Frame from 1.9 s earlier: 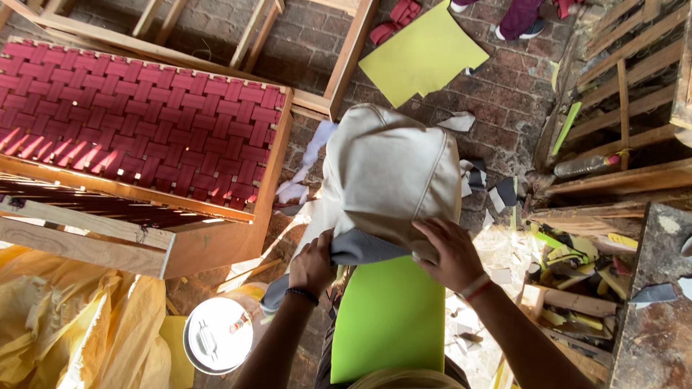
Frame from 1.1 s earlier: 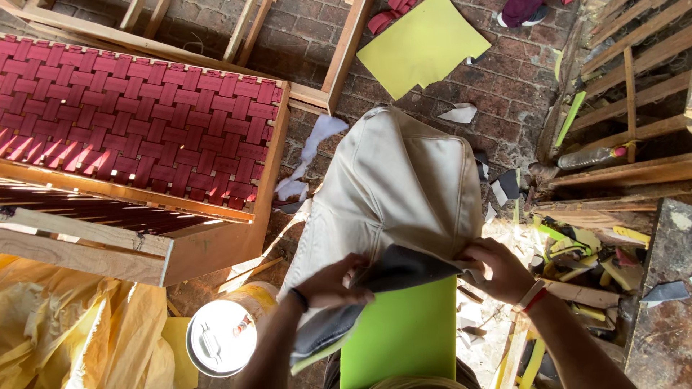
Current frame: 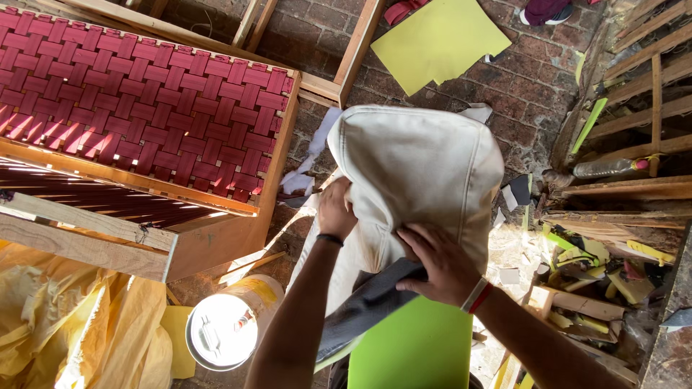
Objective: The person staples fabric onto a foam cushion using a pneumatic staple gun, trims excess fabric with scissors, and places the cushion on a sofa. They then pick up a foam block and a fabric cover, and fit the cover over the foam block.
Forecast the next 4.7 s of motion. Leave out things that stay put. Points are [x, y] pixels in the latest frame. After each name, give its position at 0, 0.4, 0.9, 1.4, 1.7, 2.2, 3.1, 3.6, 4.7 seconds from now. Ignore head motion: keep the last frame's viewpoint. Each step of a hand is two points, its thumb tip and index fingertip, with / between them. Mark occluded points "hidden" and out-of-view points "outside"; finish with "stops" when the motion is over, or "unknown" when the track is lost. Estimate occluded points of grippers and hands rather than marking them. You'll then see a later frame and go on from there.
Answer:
cream and grey fabric cover: [400, 205] [393, 206] [389, 214] [393, 208] [393, 197] [308, 105] [381, 184] [383, 161] [374, 184]
left hand: [345, 202]/[347, 179] [318, 204]/[327, 207] [323, 215]/[327, 209] [349, 284]/[333, 289] [324, 294]/[331, 296] [236, 98]/[239, 82] [331, 292]/[331, 291] [339, 159]/[339, 157] [309, 259]/[296, 238]
right hand: [407, 280]/[407, 231] [415, 246]/[411, 240] [406, 251]/[401, 247] [392, 299]/[383, 241] [372, 304]/[350, 238] [365, 79]/[360, 76] [350, 240]/[363, 230] [382, 172]/[375, 168] [352, 232]/[355, 205]

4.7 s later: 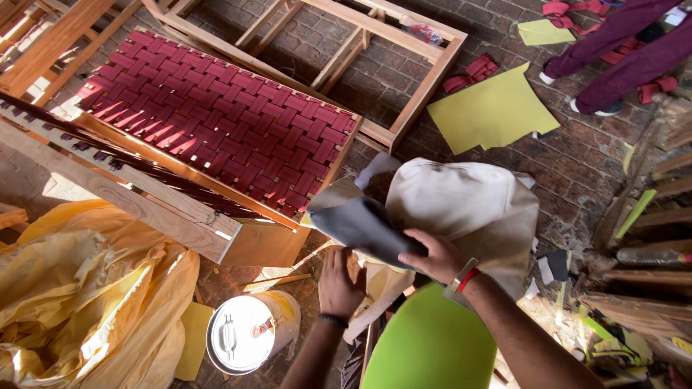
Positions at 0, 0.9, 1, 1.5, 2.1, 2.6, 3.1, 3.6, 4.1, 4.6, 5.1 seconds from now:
cream and grey fabric cover: [432, 216] [439, 237] [445, 237] [454, 249] [446, 254] [442, 273] [436, 280] [435, 286] [445, 278] [457, 256] [460, 253]
left hand: [363, 274]/[355, 252] [434, 292]/[434, 279] [430, 286]/[434, 276] [431, 323]/[438, 306] [483, 326]/[494, 299] [403, 192]/[402, 201] [411, 171]/[408, 171] [411, 187]/[402, 192] [403, 254]/[397, 232] [413, 277]/[415, 271] [423, 278]/[423, 265]
right hand: [406, 255]/[411, 233] [496, 203]/[514, 197] [512, 195]/[523, 197] [537, 234]/[516, 238] [516, 274]/[510, 273] [510, 215]/[495, 221] [506, 226]/[505, 226] [496, 233]/[500, 226] [524, 250]/[538, 239] [460, 313]/[453, 275] [445, 276]/[441, 269]

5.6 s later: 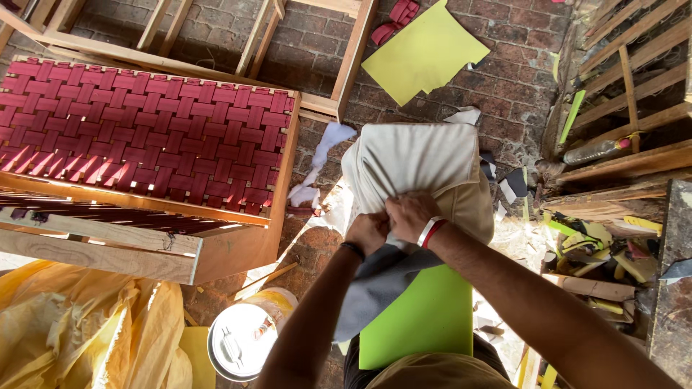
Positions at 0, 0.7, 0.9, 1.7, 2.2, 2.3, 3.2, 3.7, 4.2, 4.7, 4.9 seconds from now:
cream and grey fabric cover: [411, 194] [409, 207] [405, 212] [402, 215] [404, 216] [404, 214] [400, 211] [397, 197] [372, 175] [381, 181] [383, 186]
left hand: [386, 222]/[389, 221] [392, 234]/[388, 223] [391, 227]/[390, 225] [409, 233]/[393, 247] [402, 233]/[390, 247] [402, 233]/[390, 245] [437, 264]/[436, 246] [432, 247]/[428, 229] [399, 208]/[394, 200] [431, 215]/[424, 210] [434, 217]/[434, 215]
right hand: [395, 216]/[396, 213] [468, 252]/[463, 237] [465, 228]/[461, 220] [454, 246]/[449, 245] [456, 245]/[454, 244] [456, 247]/[455, 246] [457, 241]/[455, 237] [468, 222]/[451, 211] [425, 202]/[404, 185] [437, 199]/[428, 195] [447, 199]/[445, 198]

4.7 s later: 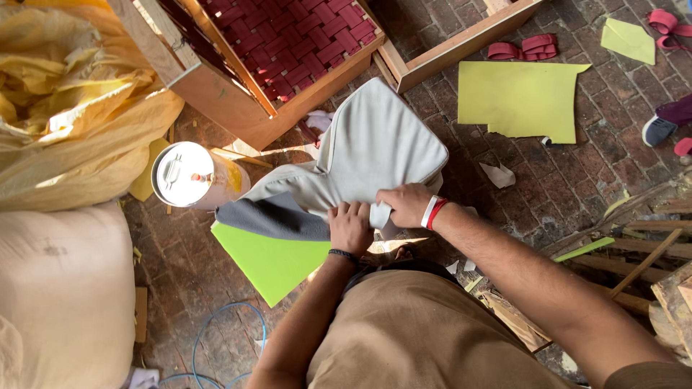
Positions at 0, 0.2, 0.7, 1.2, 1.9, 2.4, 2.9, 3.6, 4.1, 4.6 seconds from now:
cream and grey fabric cover: [357, 162] [358, 168] [350, 174] [328, 173] [328, 181] [325, 186] [311, 180] [314, 187] [312, 189] [310, 195]
left hand: [371, 221]/[367, 211] [372, 224]/[373, 222] [370, 243]/[374, 233] [344, 244]/[346, 235] [355, 228]/[358, 213] [364, 107]/[329, 97] [291, 139]/[276, 154] [309, 153]/[310, 163] [307, 153]/[308, 162] [288, 150]/[271, 159]
right hand: [386, 213]/[383, 205] [397, 222]/[396, 220] [439, 184]/[436, 181] [383, 146]/[371, 153] [392, 158]/[389, 159] [388, 118]/[385, 116] [294, 139]/[299, 146] [305, 149]/[311, 147] [300, 147]/[307, 146] [312, 121]/[318, 123]

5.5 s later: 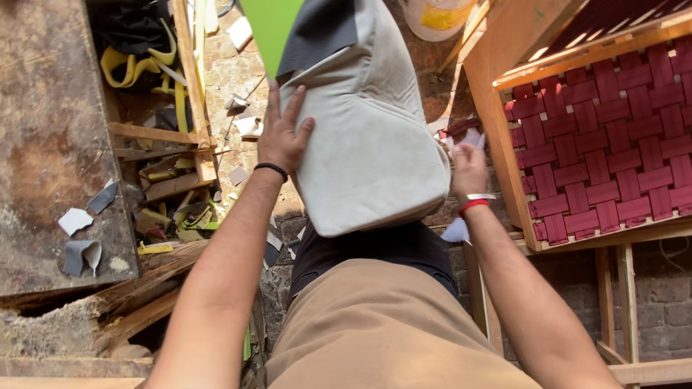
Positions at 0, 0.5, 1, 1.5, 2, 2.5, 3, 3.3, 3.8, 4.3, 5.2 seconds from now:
cream and grey fabric cover: [357, 130] [365, 104] [373, 133] [405, 159] [388, 160] [391, 161] [400, 154] [425, 161] [403, 167] [403, 164] [382, 206]
left hand: [313, 118]/[301, 87] [316, 112]/[306, 83] [367, 32]/[343, 13] [420, 216]/[431, 213] [393, 238]/[411, 240] [386, 232]/[404, 235] [307, 152]/[315, 120] [284, 152]/[292, 140] [293, 150]/[296, 140] [312, 165]/[316, 137] [395, 145]/[384, 135]
right hand: [455, 142]/[458, 139] [323, 161]/[335, 106] [337, 159]/[354, 117] [405, 178]/[408, 159] [421, 112]/[392, 104] [442, 111]/[436, 103] [513, 79]/[511, 101] [527, 184]/[538, 183] [443, 130]/[430, 124] [418, 120]/[410, 111] [437, 204]/[431, 181]

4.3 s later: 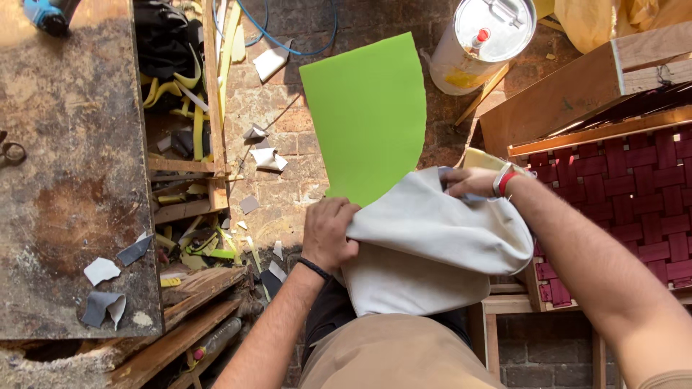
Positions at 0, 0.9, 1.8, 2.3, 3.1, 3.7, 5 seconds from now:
cream and grey fabric cover: [432, 238] [404, 269] [435, 277] [409, 269] [418, 252] [428, 235] [416, 197]
left hand: [348, 235]/[356, 209] [422, 212]/[411, 199] [455, 252]/[458, 251] [414, 214]/[413, 210] [442, 241]/[452, 219] [424, 274]/[435, 235] [402, 255]/[413, 246]
right hand: [446, 192]/[437, 180] [456, 270]/[451, 246] [450, 211]/[425, 195] [408, 190]/[411, 186] [525, 284]/[528, 283] [453, 272]/[448, 253] [443, 279]/[431, 275]

